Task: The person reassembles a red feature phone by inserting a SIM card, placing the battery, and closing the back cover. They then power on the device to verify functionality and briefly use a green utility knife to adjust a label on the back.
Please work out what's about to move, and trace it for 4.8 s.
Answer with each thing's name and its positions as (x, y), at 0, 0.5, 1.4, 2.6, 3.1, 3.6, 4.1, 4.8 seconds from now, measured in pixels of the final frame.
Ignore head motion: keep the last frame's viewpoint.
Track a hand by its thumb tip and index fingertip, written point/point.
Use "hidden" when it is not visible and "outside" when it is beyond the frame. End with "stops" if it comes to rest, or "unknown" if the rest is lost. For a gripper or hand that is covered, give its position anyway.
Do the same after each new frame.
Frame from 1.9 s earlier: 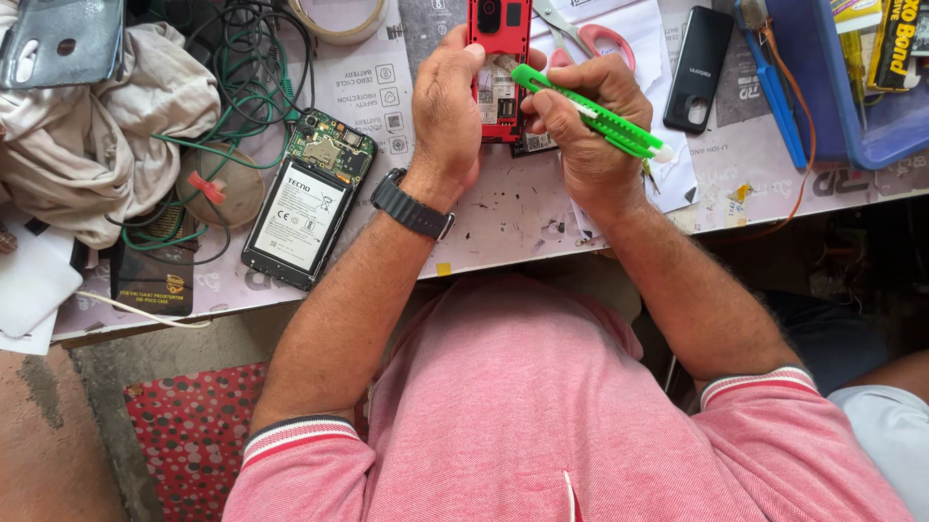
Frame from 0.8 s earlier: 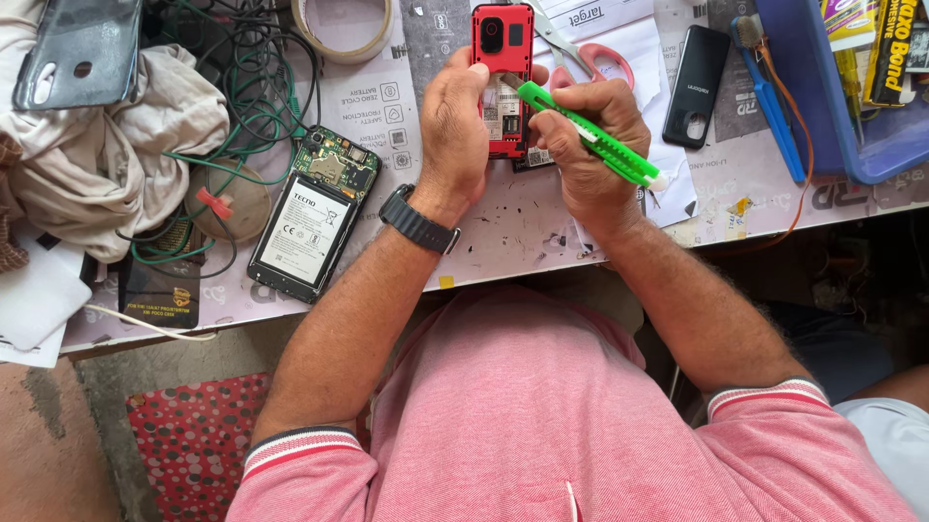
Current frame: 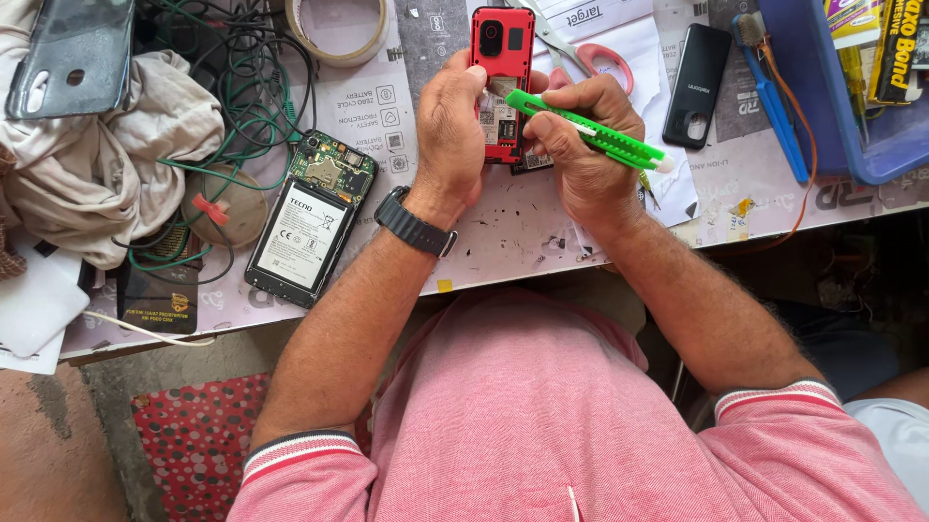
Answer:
red feature phone: (501, 84) (505, 77) (511, 69) (508, 81) (510, 84) (513, 93) (509, 103) (510, 103)
green utility knife: (586, 129) (646, 129) (632, 133) stops
left hand: (474, 70)/(511, 52) (488, 64)/(516, 41) (478, 58)/(516, 28) (483, 64)/(516, 42) (482, 62)/(515, 43) (481, 73)/(520, 59) (479, 86)/(522, 71) (477, 97)/(523, 92)
right hand: (539, 121)/(554, 101) (611, 106)/(624, 93) (507, 77)/(519, 74) (508, 94)/(510, 87) (507, 104)/(507, 94) (509, 128)/(507, 119) (500, 144)/(501, 134) (501, 152)/(499, 147)

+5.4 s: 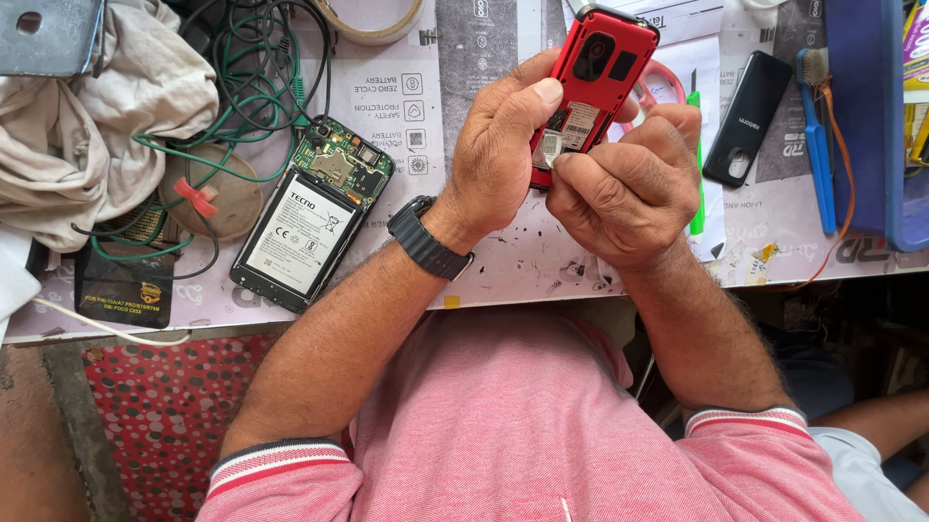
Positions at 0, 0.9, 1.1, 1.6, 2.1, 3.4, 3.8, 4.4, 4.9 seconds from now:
red feature phone: (588, 101) (590, 94) (592, 93) (594, 92) (594, 93) (593, 94) (596, 89) (597, 83) (584, 84)
left hand: (545, 87)/(607, 83) (549, 79)/(608, 82) (551, 77)/(610, 76) (550, 77)/(609, 80) (553, 74)/(603, 68) (550, 76)/(601, 56) (550, 75)/(604, 62) (549, 68)/(603, 58) (540, 66)/(609, 54)
right hand: (559, 161)/(563, 163) (561, 153)/(565, 160) (561, 153)/(568, 158) (562, 153)/(567, 157) (564, 153)/(566, 157) (568, 155)/(565, 155) (565, 153)/(566, 154) (556, 157)/(568, 151) (570, 160)/(584, 153)

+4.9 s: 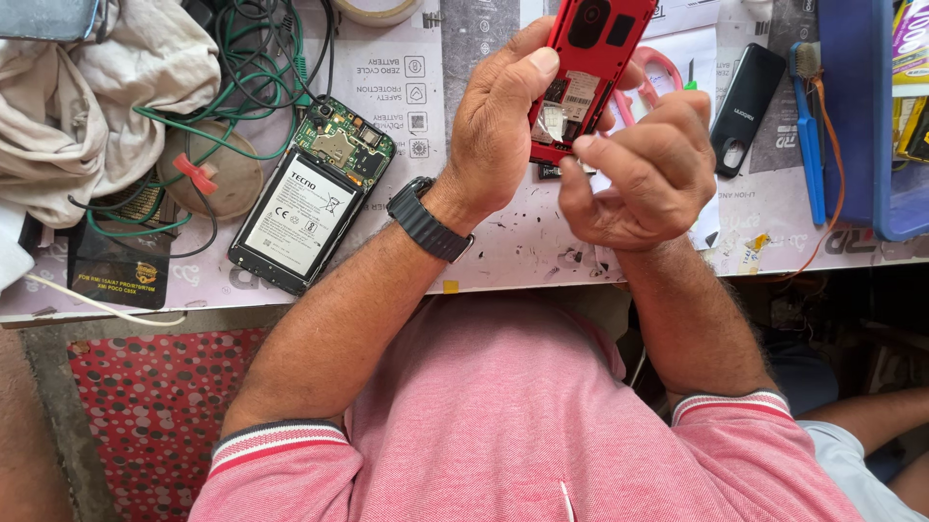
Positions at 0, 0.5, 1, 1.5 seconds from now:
left hand: (541, 56)/(609, 46) (546, 73)/(609, 55) (541, 76)/(598, 36) (537, 84)/(581, 28)
right hand: (568, 152)/(583, 145) (607, 120)/(644, 105) (595, 116)/(628, 93) (588, 120)/(633, 93)

